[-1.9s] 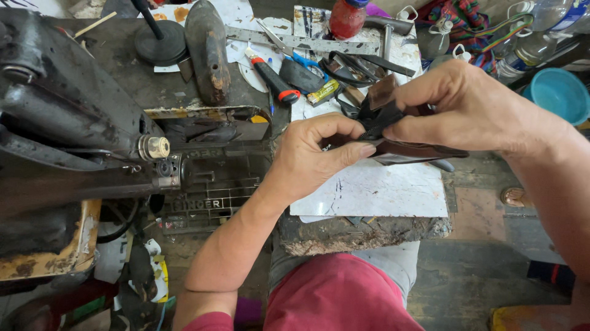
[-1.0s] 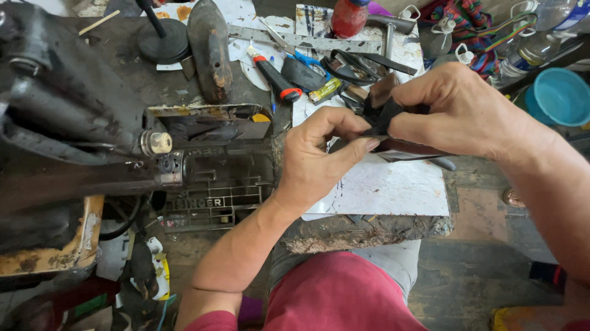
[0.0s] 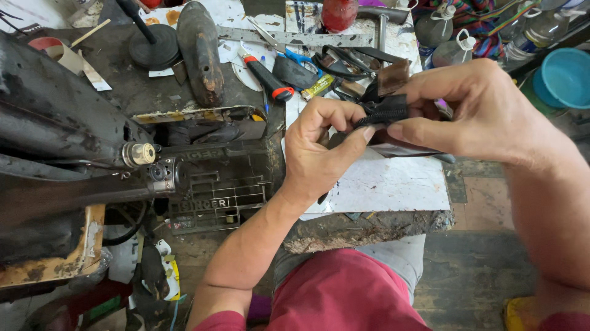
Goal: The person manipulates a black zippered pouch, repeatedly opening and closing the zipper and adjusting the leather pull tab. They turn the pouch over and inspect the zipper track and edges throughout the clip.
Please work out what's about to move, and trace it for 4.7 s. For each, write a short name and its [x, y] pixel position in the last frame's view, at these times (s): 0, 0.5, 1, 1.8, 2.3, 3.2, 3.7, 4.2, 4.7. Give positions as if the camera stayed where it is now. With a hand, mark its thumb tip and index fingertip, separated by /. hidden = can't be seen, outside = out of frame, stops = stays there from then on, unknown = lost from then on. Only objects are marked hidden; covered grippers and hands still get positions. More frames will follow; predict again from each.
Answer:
black and brown leather zippered pouch: [389, 121] [404, 122] [396, 137] [386, 156] [371, 165] [364, 165] [369, 169] [375, 171] [394, 186]
left hand: [369, 130]/[341, 133] [367, 122]/[358, 110] [355, 155]/[335, 131] [357, 160]/[357, 153] [333, 158]/[322, 163] [322, 168]/[314, 172] [333, 179]/[333, 175] [344, 175]/[353, 164] [401, 150]/[404, 134]
right hand: [387, 129]/[428, 134] [398, 135]/[417, 89] [394, 147]/[409, 112] [382, 162]/[389, 140] [373, 176]/[380, 151] [366, 194]/[378, 168] [373, 201]/[390, 174] [374, 188]/[401, 158] [446, 170]/[452, 130]

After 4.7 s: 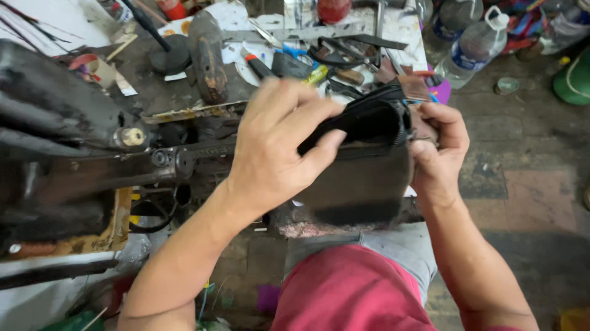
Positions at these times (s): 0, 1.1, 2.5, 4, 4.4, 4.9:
black and brown leather zippered pouch: [355, 164] [373, 170] [369, 161] [367, 154] [361, 145] [362, 147]
left hand: [340, 123]/[337, 107] [411, 124]/[419, 126] [411, 104]/[417, 96] [420, 84]/[413, 97] [401, 93]/[398, 91] [412, 88]/[401, 98]
right hand: [416, 148]/[428, 109] [415, 164]/[429, 134] [434, 111]/[441, 90] [437, 101]/[433, 73] [431, 102]/[429, 72] [435, 100]/[426, 74]

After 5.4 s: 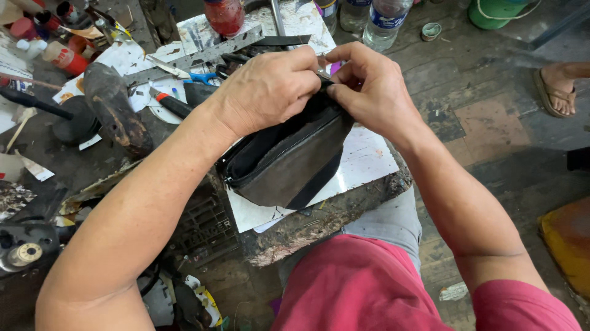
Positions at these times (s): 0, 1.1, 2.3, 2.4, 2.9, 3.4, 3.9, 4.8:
left hand: [310, 90]/[306, 91] [325, 81]/[310, 89] [310, 93]/[298, 109] [308, 93]/[299, 106] [305, 103]/[308, 103] [305, 102]/[305, 101] [299, 100]/[300, 99] [301, 102]/[300, 101]
right hand: [338, 90]/[325, 63] [335, 94]/[328, 60] [333, 99]/[326, 67] [332, 99]/[324, 67] [334, 101]/[327, 71] [317, 114]/[309, 105] [340, 97]/[342, 104] [327, 105]/[317, 105]

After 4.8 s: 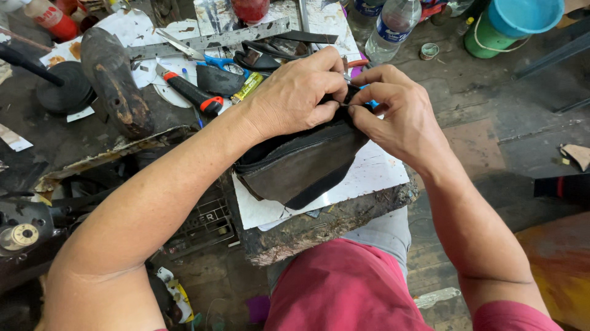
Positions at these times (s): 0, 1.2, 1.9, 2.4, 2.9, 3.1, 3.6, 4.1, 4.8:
black and brown leather zippered pouch: [302, 154] [312, 159] [309, 158] [312, 158] [304, 162] [310, 168] [339, 189] [337, 197] [326, 209]
left hand: [333, 103]/[334, 102] [349, 116]/[335, 115] [341, 102]/[349, 86] [339, 99]/[340, 93] [341, 107]/[350, 100] [345, 115]/[355, 115] [360, 152]/[360, 152] [351, 159]/[351, 157] [338, 187]/[342, 188]
right hand: [361, 110]/[350, 109] [374, 101]/[382, 82] [363, 105]/[359, 88] [361, 102]/[365, 89] [363, 118]/[366, 103] [369, 148]/[370, 141] [386, 174]/[396, 165] [383, 166]/[372, 146] [368, 162]/[350, 154]

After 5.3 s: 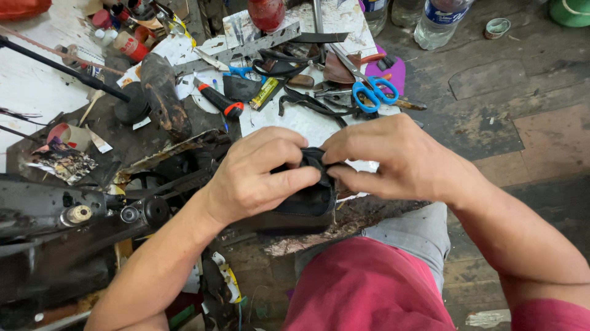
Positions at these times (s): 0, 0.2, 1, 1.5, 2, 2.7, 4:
black and brown leather zippered pouch: [288, 202] [287, 202] [272, 209] [267, 205] [259, 205] [269, 208] [270, 204]
left hand: [306, 176]/[314, 172] [313, 172]/[317, 165] [309, 168]/[300, 173] [284, 175]/[288, 170] [284, 173]/[288, 170] [285, 166]/[279, 176] [289, 164]/[280, 168]
right hand: [331, 174]/[326, 162] [332, 168]/[329, 160] [315, 162]/[310, 162] [308, 165]/[302, 158] [297, 163]/[293, 153] [301, 161]/[297, 145] [310, 163]/[311, 145]

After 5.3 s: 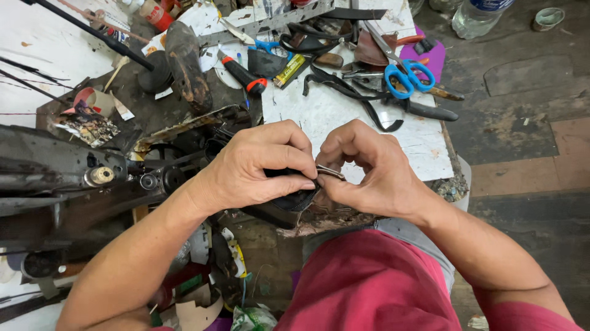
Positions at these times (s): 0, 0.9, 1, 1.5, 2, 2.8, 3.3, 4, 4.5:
black and brown leather zippered pouch: [278, 198] [278, 197] [279, 196] [291, 177] [290, 174] [293, 172] [297, 174] [320, 185] [336, 157]
left hand: [315, 184]/[314, 176] [313, 172]/[307, 150] [318, 168]/[311, 144] [337, 131]/[320, 123] [341, 127]/[325, 127] [340, 140]/[347, 120] [329, 153]/[347, 118] [342, 132]/[346, 129] [340, 95]/[351, 95]
right hand: [320, 178]/[326, 152] [324, 165]/[324, 158] [325, 159]/[327, 153] [342, 122]/[341, 115] [348, 128]/[348, 112] [356, 143]/[350, 131] [350, 192]/[360, 163] [378, 158]/[379, 141] [403, 107]/[397, 98]

